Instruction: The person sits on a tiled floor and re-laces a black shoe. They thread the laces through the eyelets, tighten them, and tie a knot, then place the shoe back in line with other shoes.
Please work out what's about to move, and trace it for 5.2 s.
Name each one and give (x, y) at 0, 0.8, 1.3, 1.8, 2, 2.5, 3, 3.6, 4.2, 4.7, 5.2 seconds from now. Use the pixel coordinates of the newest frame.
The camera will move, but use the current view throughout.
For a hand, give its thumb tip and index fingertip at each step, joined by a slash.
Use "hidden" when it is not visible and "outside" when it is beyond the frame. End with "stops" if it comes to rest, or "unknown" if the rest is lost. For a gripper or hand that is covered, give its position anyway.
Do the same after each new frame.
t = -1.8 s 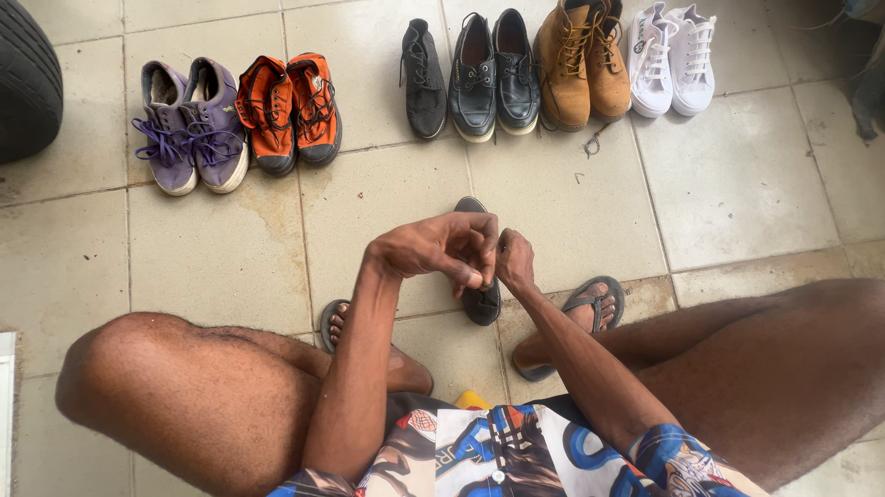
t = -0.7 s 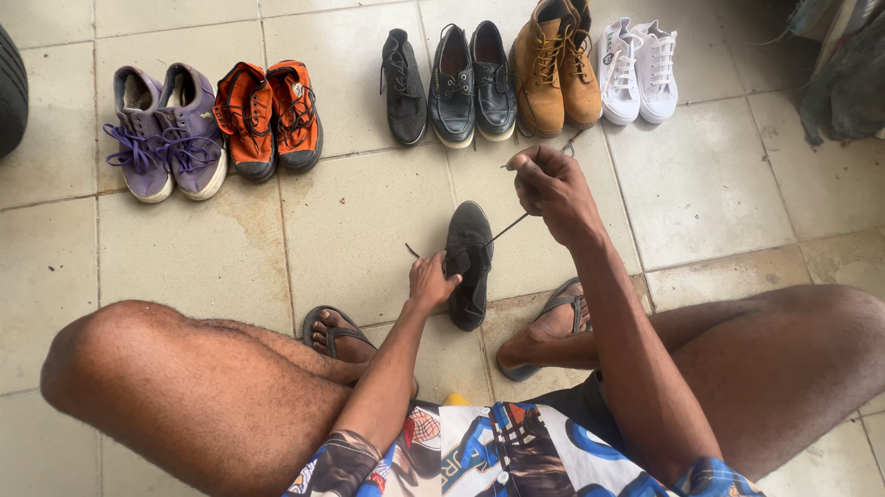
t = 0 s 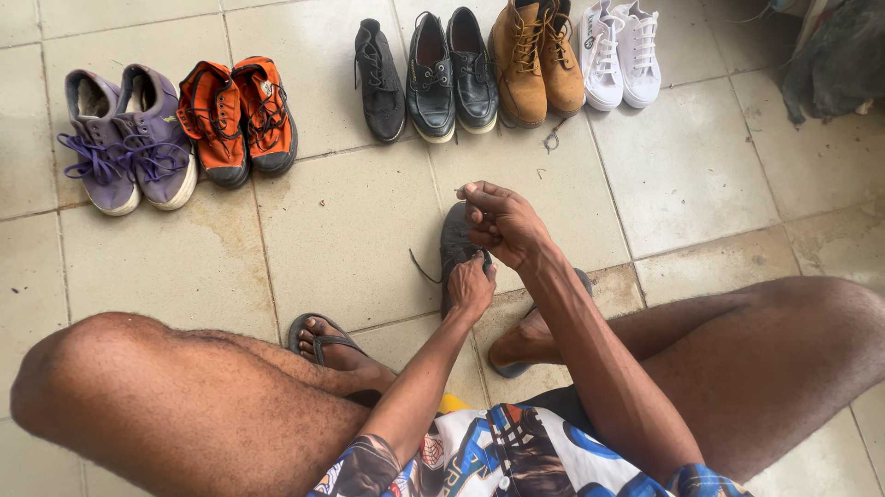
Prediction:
black canvas shoe: (460, 251) (469, 253) (473, 258) (477, 258) (474, 258) (463, 254) (452, 230) (456, 171) (443, 171) (417, 181) (410, 237)
black shoelace: (467, 248) (490, 236) (509, 222) (504, 226) (508, 221) (481, 237) (470, 219) (460, 171) (511, 194) (465, 206) (431, 257)
left hand: (495, 265)/(479, 254) (491, 273)/(475, 256) (462, 267)/(455, 260) (470, 268)/(475, 289) (474, 273)/(477, 297) (454, 254)/(448, 281) (454, 234)/(453, 250) (436, 193)/(449, 196) (442, 172)/(440, 172) (443, 184)/(438, 180) (418, 232)/(423, 234)
right hand: (471, 189)/(463, 194) (506, 162)/(495, 168) (547, 145)/(536, 150) (530, 155)/(522, 159) (544, 142)/(536, 146) (497, 163)/(489, 171) (483, 171)/(474, 177) (480, 180)/(474, 189) (516, 158)/(517, 162) (477, 185)/(483, 184) (443, 239)/(443, 233)

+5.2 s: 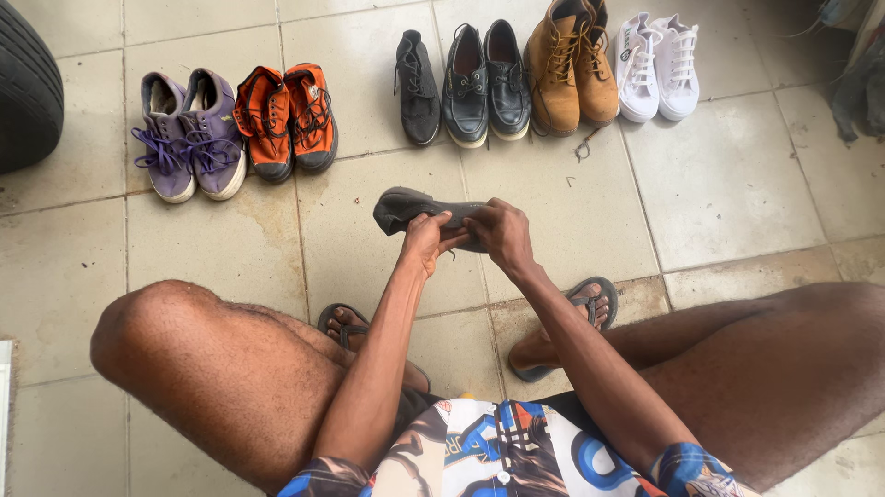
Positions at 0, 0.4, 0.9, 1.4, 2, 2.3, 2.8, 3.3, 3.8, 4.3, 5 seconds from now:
black canvas shoe: (440, 221) (453, 265) (440, 245) (436, 241) (442, 249) (435, 252) (428, 257) (430, 252) (429, 251) (438, 247) (442, 249)
black shoelace: (458, 240) (469, 260) (475, 258) (476, 234) (460, 240) (449, 249) (341, 221) (411, 250) (437, 252) (452, 223) (467, 207)
left hand: (447, 216)/(451, 219) (463, 259)/(456, 249) (445, 242)/(448, 238) (439, 236)/(441, 228) (437, 239)/(436, 235) (410, 237)/(409, 232) (280, 209)/(261, 204) (390, 225)/(394, 211) (430, 262)/(420, 250) (430, 242)/(428, 240) (440, 250)/(442, 244)
right hand: (470, 223)/(471, 219) (478, 258)/(474, 253) (493, 253)/(487, 247) (494, 251)/(502, 217) (472, 272)/(479, 229) (475, 269)/(475, 233) (477, 267)/(471, 238) (437, 269)/(454, 269) (460, 242)/(457, 247) (481, 209)/(483, 225) (482, 204)/(480, 199)

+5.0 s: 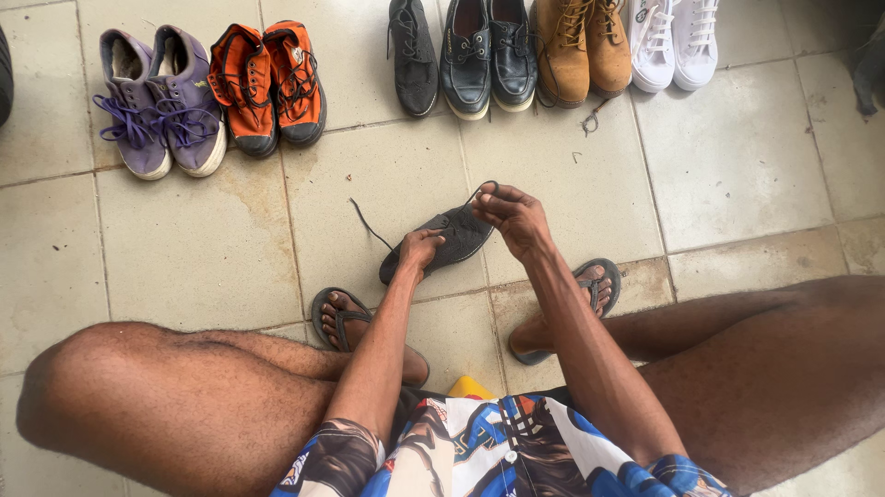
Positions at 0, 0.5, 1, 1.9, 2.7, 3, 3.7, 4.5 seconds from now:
black canvas shoe: (442, 242) (453, 241) stops
black shoelace: (470, 203) (461, 235) (462, 233) (463, 233) (466, 243) (471, 240) (473, 232) (467, 233)
left hand: (441, 243)/(442, 235) (456, 244)/(456, 241) (456, 244)/(457, 240) (458, 244)/(459, 242) (457, 248)/(459, 259) (447, 246)/(454, 248) (473, 258)/(464, 252) (464, 243)/(459, 254)
right hand: (486, 200)/(484, 193) (467, 238)/(466, 238) (468, 239)/(468, 239) (470, 238)/(467, 239) (468, 251)/(473, 254) (482, 244)/(486, 246) (480, 245)/(485, 230) (476, 247)/(476, 241)

